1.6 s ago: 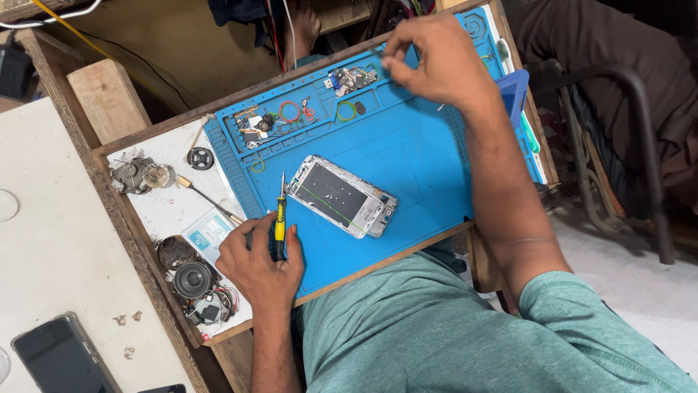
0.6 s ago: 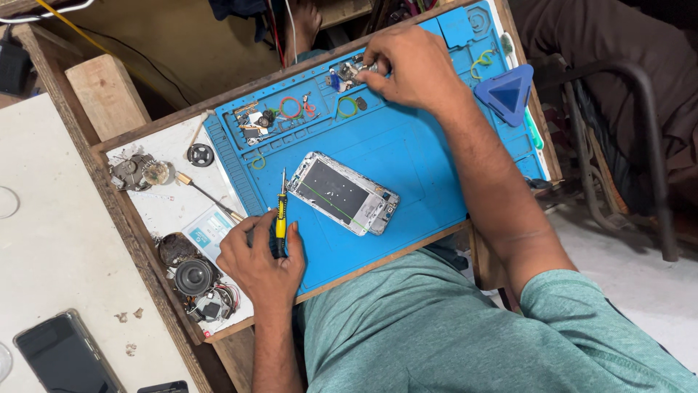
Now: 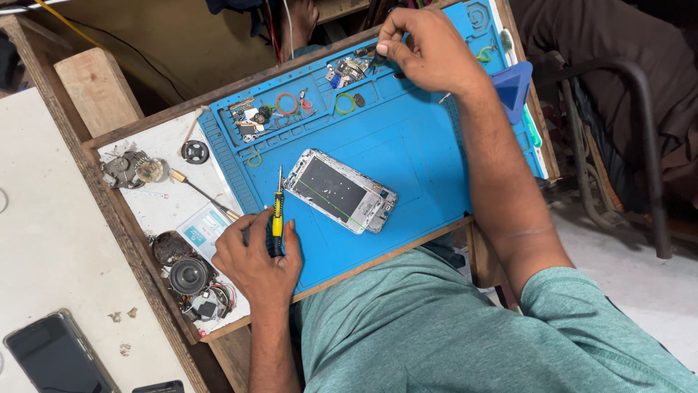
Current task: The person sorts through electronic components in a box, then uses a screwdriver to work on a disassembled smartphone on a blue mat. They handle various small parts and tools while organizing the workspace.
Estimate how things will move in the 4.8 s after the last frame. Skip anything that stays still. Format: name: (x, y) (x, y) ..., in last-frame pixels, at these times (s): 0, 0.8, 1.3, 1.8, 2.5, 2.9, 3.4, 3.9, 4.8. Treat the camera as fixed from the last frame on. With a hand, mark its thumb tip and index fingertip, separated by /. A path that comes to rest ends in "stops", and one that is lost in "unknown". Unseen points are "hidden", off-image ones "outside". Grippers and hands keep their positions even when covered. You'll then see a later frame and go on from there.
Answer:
clump of small metal components: (353, 68) (353, 69) (353, 69) (354, 68) (354, 67) (344, 72) (356, 62) (359, 68) (372, 54)
right hand: (380, 48)/(388, 45) (370, 51)/(379, 45) (376, 67)/(373, 50) (381, 59)/(374, 45) (377, 57)/(376, 45) (337, 89)/(343, 73) (363, 61)/(363, 52) (361, 57)/(349, 29) (354, 58)/(353, 52)

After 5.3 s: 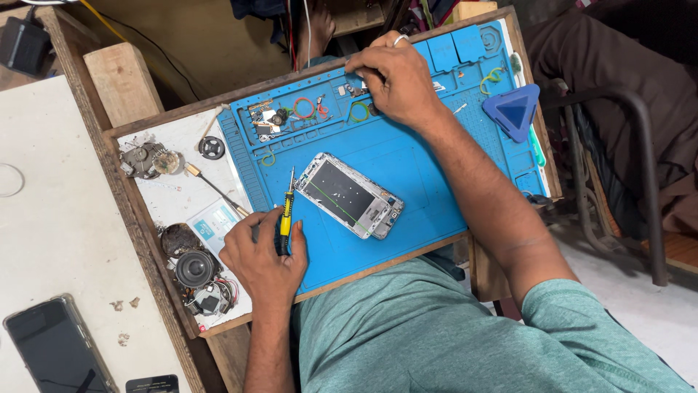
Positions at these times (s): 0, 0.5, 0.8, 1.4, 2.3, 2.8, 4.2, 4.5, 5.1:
left hand: (297, 224)/(279, 208) (298, 224)/(279, 209) (300, 222)/(281, 206) (298, 212)/(281, 193) (230, 196)/(216, 172) outside outside outside outside
right hand: (360, 69)/(351, 66) (348, 90)/(345, 79) (346, 95)/(345, 83) (352, 119)/(353, 114) (377, 130)/(373, 123) (373, 134)/(369, 127) (373, 128)/(364, 119) (374, 129)/(365, 121) (370, 145)/(363, 134)

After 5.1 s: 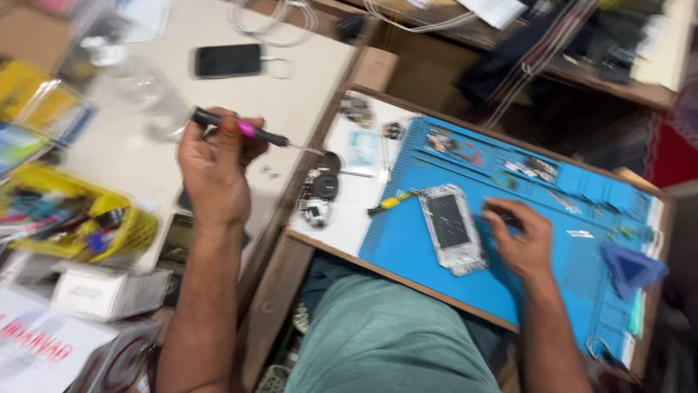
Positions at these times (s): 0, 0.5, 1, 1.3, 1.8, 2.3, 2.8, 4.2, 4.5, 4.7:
pink and black screwdriver: (249, 130) (424, 201) (395, 182) (152, 131) hidden hidden hidden hidden hidden hidden
white and black screwdriver: hidden hidden hidden hidden hidden hidden hidden hidden outside (4, 190)
small silver magnet: hidden (463, 227) (482, 228) (476, 220) (470, 220) (463, 223) hidden hidden hidden hidden
left hand: (235, 122)/(237, 118) (416, 188)/(413, 190) (398, 176)/(394, 167) (177, 144)/(159, 127) (17, 173)/outside (14, 176)/(19, 168) (24, 194)/(16, 173) unknown
right hand: (488, 214)/(488, 203) (472, 232)/(471, 225) (488, 222)/(491, 220) (484, 219)/(485, 217) (476, 221)/(478, 217) (469, 225)/(470, 219) stops

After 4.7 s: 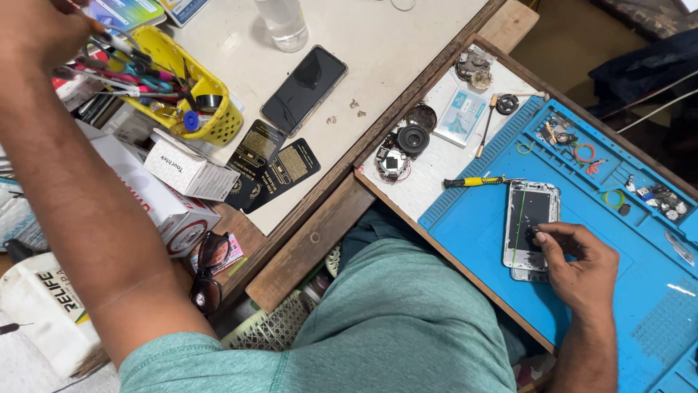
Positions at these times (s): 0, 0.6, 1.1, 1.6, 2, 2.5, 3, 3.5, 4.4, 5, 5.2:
red and black screwdriver: hidden hidden hidden hidden hidden hidden hidden hidden (181, 86) (105, 8) (213, 16)
left hand: (109, 17)/(91, 6) (129, 46)/(93, 23) (129, 49)/(111, 33) (90, 72)/(80, 65) (146, 78)/(146, 60) (150, 74)/(155, 39) (165, 77)/(157, 58) (173, 57)/(167, 57) (173, 84)/(163, 70) (115, 14)/(100, 5) outside
right hand: (542, 234)/(545, 225) (543, 234)/(545, 225) (543, 233)/(545, 224) (541, 232)/(544, 224) (541, 233)/(543, 223) (539, 233)/(541, 226) (534, 233)/(537, 222) (530, 233)/(531, 223) (539, 231)/(541, 222) (533, 231)/(536, 221) (529, 230)/(530, 219)

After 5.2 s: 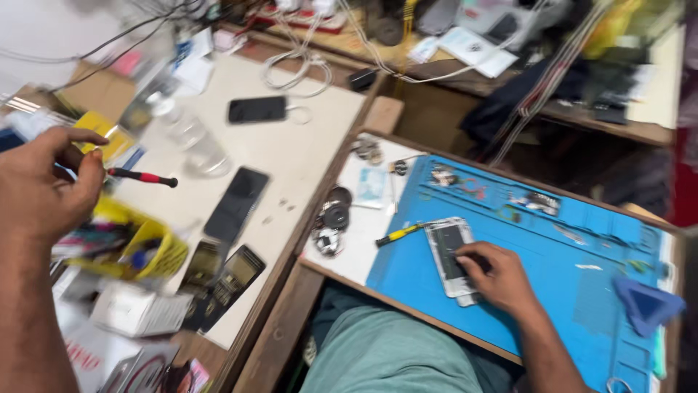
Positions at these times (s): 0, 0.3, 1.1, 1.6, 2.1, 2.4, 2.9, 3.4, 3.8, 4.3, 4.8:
red and black screwdriver: (144, 177) hidden hidden (499, 272) (501, 274) (501, 270) (477, 237) (503, 255) stops
left hand: (105, 153)/(104, 142) (330, 162)/(353, 142) (498, 227)/(505, 210) (501, 265)/(510, 227) (496, 267)/(514, 224) (497, 265)/(507, 226) (483, 235)/(485, 233) (481, 237)/(485, 218) (479, 236)/(482, 221) (478, 234)/(478, 221) (474, 225)/(477, 219)
right hand: (462, 261)/(460, 252) (469, 262)/(467, 255) (487, 256)/(486, 254) (514, 250)/(512, 246) (512, 245)/(504, 240) (517, 246)/(506, 236) (490, 250)/(496, 241) stops

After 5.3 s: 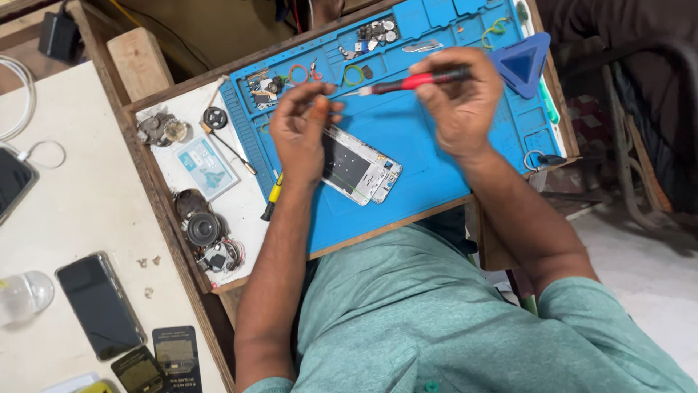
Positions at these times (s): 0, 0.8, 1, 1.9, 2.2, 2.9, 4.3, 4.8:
yellow and black screwdriver: (274, 194) (279, 187) (262, 191) (298, 202) (296, 215) stops
disassembled white smartphone: (351, 166) (341, 163) (351, 147) (349, 153) stops
left hand: (319, 100)/(317, 89) (288, 195)/(266, 173) (268, 195)/(248, 177) (291, 198)/(285, 189) (290, 164)/(287, 155) (289, 159)/(286, 156) (246, 180)/(223, 160) (216, 85)/(207, 74)
right hand: (417, 88)/(435, 61) (351, 193)/(341, 135) (369, 167)/(359, 115) (363, 187)/(353, 126) (363, 185)/(353, 126) (362, 185)/(352, 124) (363, 181)/(352, 122) (361, 178)/(350, 120)

